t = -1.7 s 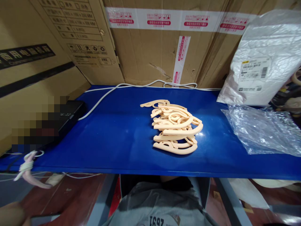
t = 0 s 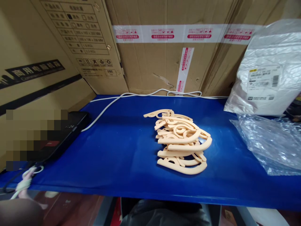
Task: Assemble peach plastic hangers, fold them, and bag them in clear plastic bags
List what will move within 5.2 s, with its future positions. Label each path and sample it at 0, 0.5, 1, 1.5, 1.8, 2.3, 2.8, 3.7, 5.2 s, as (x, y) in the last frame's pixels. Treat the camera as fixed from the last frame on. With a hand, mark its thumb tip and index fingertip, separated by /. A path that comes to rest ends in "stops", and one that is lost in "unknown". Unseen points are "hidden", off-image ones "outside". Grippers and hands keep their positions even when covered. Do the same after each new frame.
peach plastic folding hanger: (181, 124) (181, 124) (181, 124) (181, 124) (182, 122) (193, 110) (197, 103) (222, 92) (163, 95)
small peach hanger end piece: hidden hidden hidden hidden hidden (184, 94) (177, 94) (153, 98) (150, 96)
peach hanger hook: hidden hidden hidden hidden hidden (180, 109) (187, 102) (219, 69) hidden

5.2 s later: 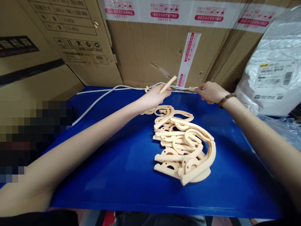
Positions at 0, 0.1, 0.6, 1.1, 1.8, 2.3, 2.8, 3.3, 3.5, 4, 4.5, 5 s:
peach plastic folding hanger: (162, 90) (162, 88) (160, 92) (174, 93) (204, 96) (212, 65) (186, 76) (202, 76) (207, 76) (199, 99) stops
small peach hanger end piece: (147, 89) (147, 89) (147, 89) (147, 89) (147, 89) (147, 89) (147, 89) (147, 89) (147, 89) (148, 91) (150, 92) (151, 94)
curved peach hanger arm: (198, 90) (195, 96) (197, 101) stops
peach hanger hook: hidden hidden hidden (164, 85) (175, 83) (173, 97) stops
small peach hanger end piece: hidden hidden hidden hidden (225, 115) (192, 101) (174, 89) (162, 87) (157, 94) (155, 98) stops
left hand: (170, 91)/(171, 91) (169, 79)/(170, 92) (161, 83)/(164, 87) (173, 90)/(173, 89) (171, 81)/(168, 91) (179, 86)/(174, 89) (178, 74)/(181, 80) (165, 74)/(166, 82) (158, 86)/(155, 87) (157, 97)/(152, 91) (159, 102)/(157, 93) (156, 101)/(153, 92)
right hand: (194, 91)/(195, 96) (194, 96)/(197, 99) (191, 96)/(196, 96) (181, 79)/(180, 92) (189, 78)/(185, 85) (222, 51)/(216, 49) (193, 74)/(194, 76) (201, 73)/(196, 79) (205, 73)/(205, 74) (207, 105)/(198, 103) (192, 102)/(198, 96) (193, 103)/(198, 100)

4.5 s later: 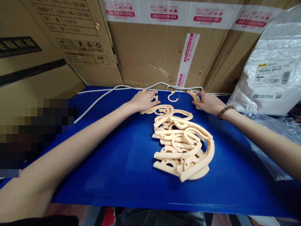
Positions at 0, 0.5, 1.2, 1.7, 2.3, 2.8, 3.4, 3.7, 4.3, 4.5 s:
peach plastic folding hanger: (200, 138) (200, 138) (200, 138) (200, 138) (197, 131) (206, 117) (249, 103) (246, 93) (195, 85) (194, 84)
small peach hanger end piece: hidden hidden hidden hidden hidden (187, 99) (174, 90) (152, 93) (152, 101) (152, 101)
peach hanger hook: hidden hidden hidden hidden hidden (189, 121) (283, 84) (283, 84) (197, 90) (203, 96)
left hand: (160, 102)/(158, 93) (156, 101)/(153, 92) (152, 98)/(153, 91) (151, 99)/(153, 94) (153, 98)/(150, 91) (183, 89)/(184, 100) (174, 83)/(168, 90) (152, 87)/(148, 92) (170, 76)/(169, 94) (172, 81)/(174, 88)
right hand: (192, 102)/(198, 96) (193, 103)/(198, 100) (194, 103)/(198, 100) (187, 100)/(187, 98) (183, 118)/(182, 117) (188, 92)/(186, 93) (215, 75)/(210, 86) (221, 72)/(212, 71) (217, 77)/(220, 78) (219, 76)/(222, 72)

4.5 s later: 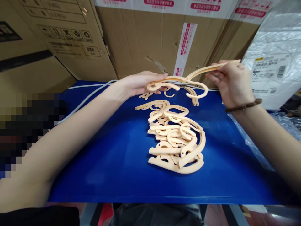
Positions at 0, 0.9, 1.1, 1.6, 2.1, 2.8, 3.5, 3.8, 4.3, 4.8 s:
peach plastic folding hanger: (190, 78) (176, 67) (172, 66) (158, 68) (157, 62) stops
curved peach hanger arm: hidden (195, 80) (193, 71) (205, 87) (201, 95) (200, 97) (201, 100) (201, 98) (201, 98) (195, 96)
peach hanger hook: (200, 90) (174, 78) (174, 77) (166, 74) (165, 70) stops
small peach hanger end piece: hidden (149, 109) (143, 108) (139, 103) (142, 102) stops
left hand: (168, 74)/(170, 82) (176, 79)/(171, 82) (174, 80)/(170, 82) (161, 76)/(164, 78) (162, 71)/(164, 76) (164, 71)/(167, 75) stops
right hand: (216, 69)/(220, 65) (190, 79)/(193, 79) (188, 71)/(189, 74) (193, 81)/(198, 87) (192, 85)/(197, 85) (190, 91)/(192, 90) (188, 92)/(192, 92) (195, 96)/(195, 91) (195, 93)/(196, 91) (187, 91)/(191, 87)

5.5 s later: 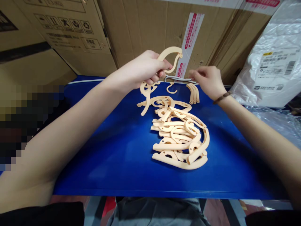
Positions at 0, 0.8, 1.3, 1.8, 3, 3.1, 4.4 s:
peach plastic folding hanger: (163, 58) (196, 73) (206, 90) (216, 85) (217, 74) (210, 69) (212, 72)
peach hanger hook: (173, 67) (171, 66) (175, 73) (175, 87) stops
small peach hanger end piece: (147, 100) (221, 118) (244, 102) (245, 96) (222, 104) (194, 96) (157, 84)
left hand: (171, 69)/(172, 73) (177, 48)/(178, 54) (178, 68)/(174, 79) (179, 84)/(171, 89) (156, 83)/(150, 85) (165, 69)/(163, 82) (161, 77)/(161, 80)
right hand: (189, 73)/(189, 80) (189, 62)/(189, 67) (192, 77)/(194, 85) (202, 65)/(196, 70) (217, 52)/(210, 54) (220, 50)/(217, 51) (209, 69)/(210, 68)

